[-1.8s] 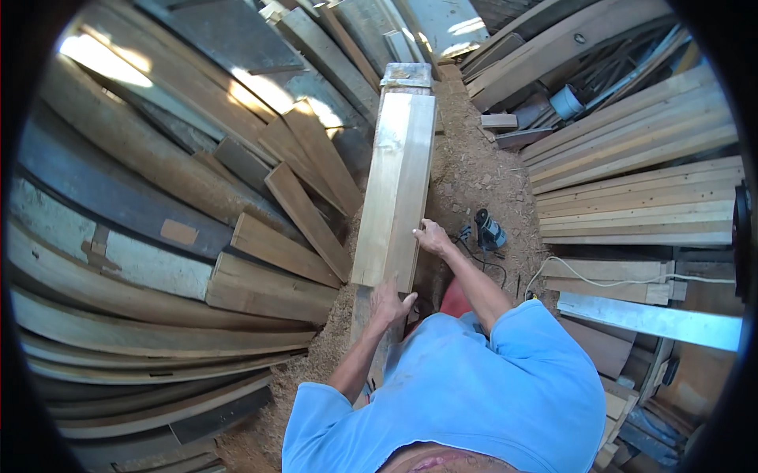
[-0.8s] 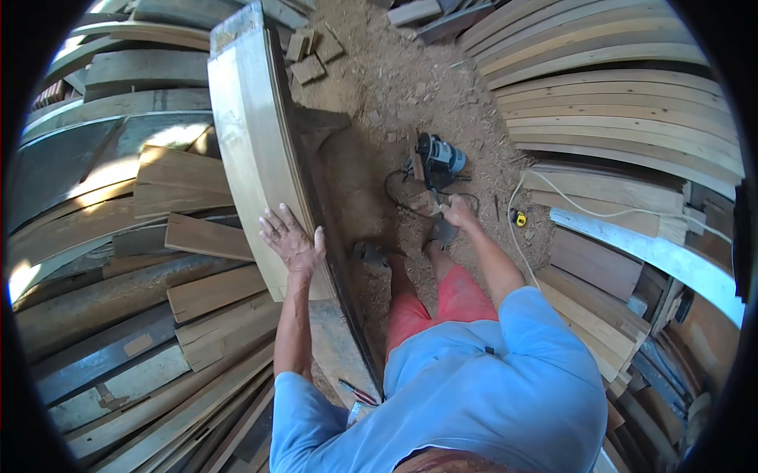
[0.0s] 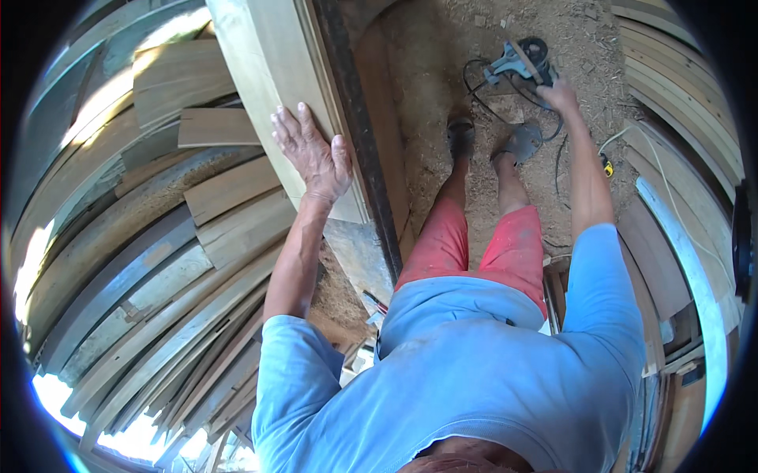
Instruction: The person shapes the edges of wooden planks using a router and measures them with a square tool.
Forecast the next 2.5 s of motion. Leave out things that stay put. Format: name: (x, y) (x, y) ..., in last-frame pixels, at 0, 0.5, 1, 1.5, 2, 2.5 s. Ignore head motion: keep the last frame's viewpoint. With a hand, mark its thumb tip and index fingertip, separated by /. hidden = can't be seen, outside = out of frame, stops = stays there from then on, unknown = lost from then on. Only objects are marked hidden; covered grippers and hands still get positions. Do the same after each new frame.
pale two-tone wooden plank: (284, 77) (273, 72) (263, 139) stops
blue-grey electric router with wooden fence: (526, 61) (560, 190) (494, 409) (443, 367) (423, 329) (386, 385)
left hand: (341, 137)/(299, 105) (340, 126)/(297, 93) (391, 192)/(387, 175) (441, 293)/(465, 272) (434, 318)/(463, 295) (384, 355)/(420, 331)
right hand: (535, 89)/(546, 83) (562, 185)/(539, 183) (516, 389)/(504, 346) (385, 397)/(396, 367) (412, 427)/(432, 431) (411, 381)/(420, 374)

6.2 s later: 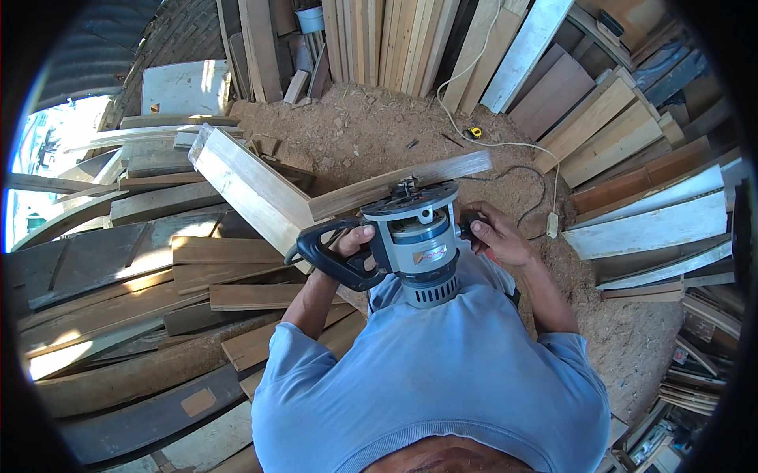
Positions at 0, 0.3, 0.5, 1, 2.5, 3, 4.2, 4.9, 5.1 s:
blue-grey electric router with wooden fence: (415, 239) (411, 241) (411, 239) (422, 234) (428, 239) stops
right hand: (469, 231)/(464, 214) (470, 235)/(463, 208) (465, 252)/(446, 228) (475, 251)/(435, 237) (480, 248)/(438, 236) (480, 244)/(442, 231) (479, 243)/(443, 236) (494, 235)/(467, 214) (499, 226)/(480, 206)

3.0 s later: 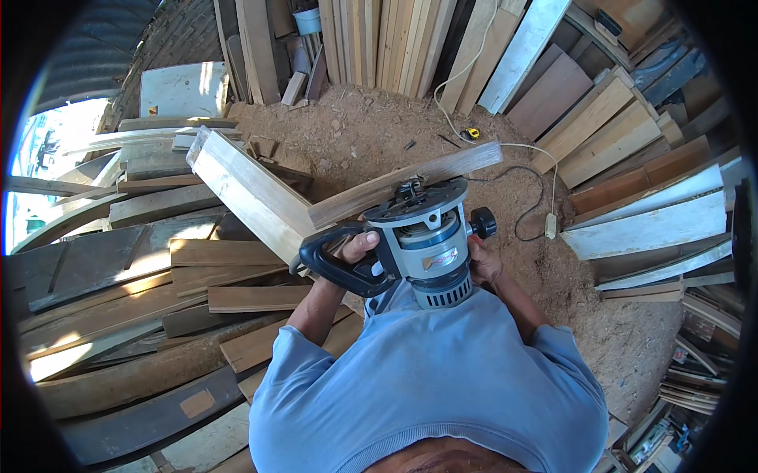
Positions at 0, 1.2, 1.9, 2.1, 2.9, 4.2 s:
right hand: (475, 247)/(438, 234) (474, 246)/(439, 238) (489, 238)/(462, 217) (494, 229)/(476, 209) (495, 222)/(475, 216) (479, 247)/(481, 223)

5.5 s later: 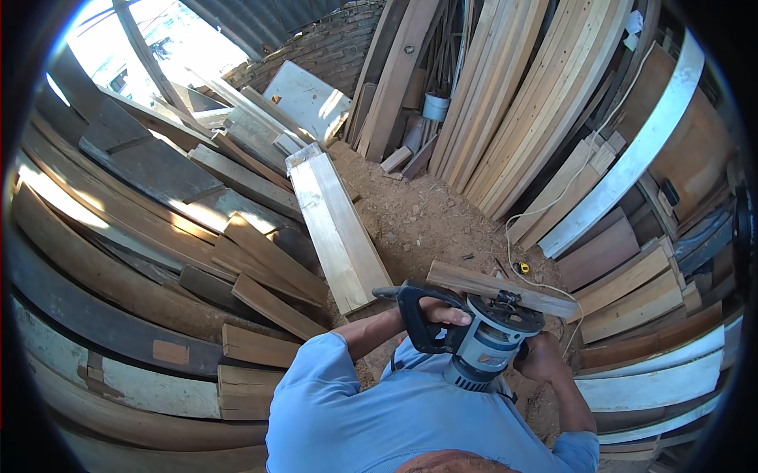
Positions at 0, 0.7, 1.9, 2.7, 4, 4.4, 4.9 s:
blue-grey electric router with wooden fence: (488, 337) (474, 336) (473, 325) (475, 340) (479, 340) (476, 339) (470, 282)
left hand: (467, 318)/(464, 311) (446, 301)/(460, 302) (447, 297)/(460, 302) (445, 302)/(459, 309) (452, 299)/(466, 308) (452, 293)/(465, 304) (442, 265)/(458, 275)
right hand: (519, 357)/(520, 344) (512, 354)/(512, 341) (504, 346)/(509, 330) (513, 358)/(510, 344) (511, 356)/(513, 349) (511, 356)/(510, 342) (472, 358)/(471, 353)

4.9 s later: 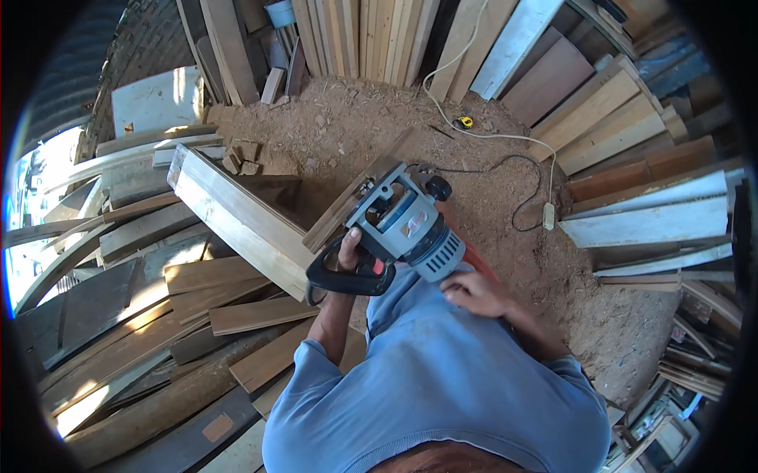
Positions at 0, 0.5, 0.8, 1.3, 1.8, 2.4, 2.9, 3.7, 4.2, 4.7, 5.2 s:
pale two-tone wooden plank: (244, 227) (244, 227) (244, 227) (244, 227) (251, 218) (251, 213) (257, 217) (266, 218) stops
blue-grey electric router with wooden fence: (400, 221) (409, 144) (410, 130) (394, 140) (383, 183) (313, 166) (330, 213) (348, 231) (338, 229) (324, 225) (338, 231)
left hand: (355, 224)/(383, 217) (386, 166)/(392, 168) (441, 199)/(446, 205) (307, 228)/(264, 244) (318, 227)/(281, 217) (286, 261)/(273, 273) (283, 256)/(274, 266) stops
right hand: (447, 295)/(444, 283) (407, 175)/(403, 167) (418, 133)/(419, 133) (402, 139)/(404, 140) (397, 186)/(397, 182) (361, 190)/(354, 179) (381, 252)/(377, 238) (385, 282)/(386, 275) (376, 279)/(377, 273) (365, 274)/(366, 267) (379, 282)/(378, 272)

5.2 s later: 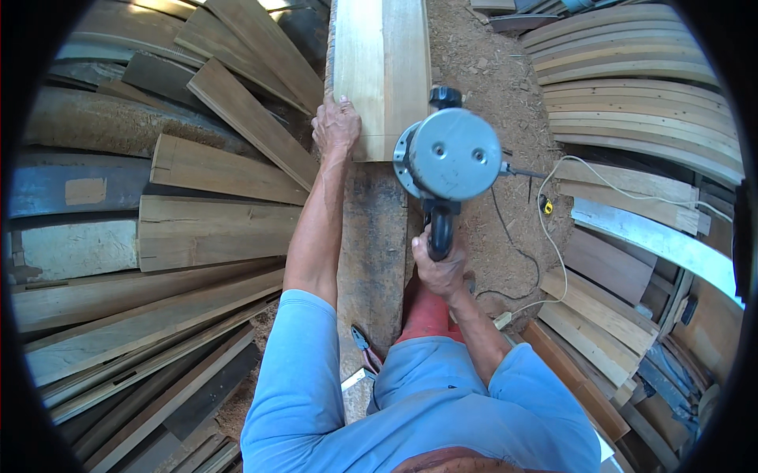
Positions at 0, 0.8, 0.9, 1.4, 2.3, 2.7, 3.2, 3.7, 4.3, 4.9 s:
pale two-tone wooden plank: (381, 53) (376, 40) (374, 40) (360, 46) (349, 56) (347, 52) (347, 53) (364, 38) (383, 43) (388, 45)
blue-grey electric router with wooden fence: (447, 160) (520, 244) (521, 252) (512, 250) (489, 216) (485, 213) (476, 213) (478, 211) (484, 208) (514, 142)
left hand: (343, 99)/(331, 96) (418, 109)/(381, 61) (414, 107)/(379, 58) (380, 93)/(357, 50) (353, 114)/(340, 83) (369, 184)/(345, 124) (368, 181)/(348, 124) (402, 137)/(355, 86) (431, 164)/(413, 112) (384, 148)/(371, 104)
right hand: (417, 243)/(427, 234) (510, 271)/(513, 266) (514, 274)/(517, 270) (516, 267)/(517, 265) (500, 238)/(503, 233) (497, 233)/(499, 229) (490, 230)/(494, 226) (486, 229)/(490, 226) (490, 228)/(494, 223) (518, 199)/(520, 185)

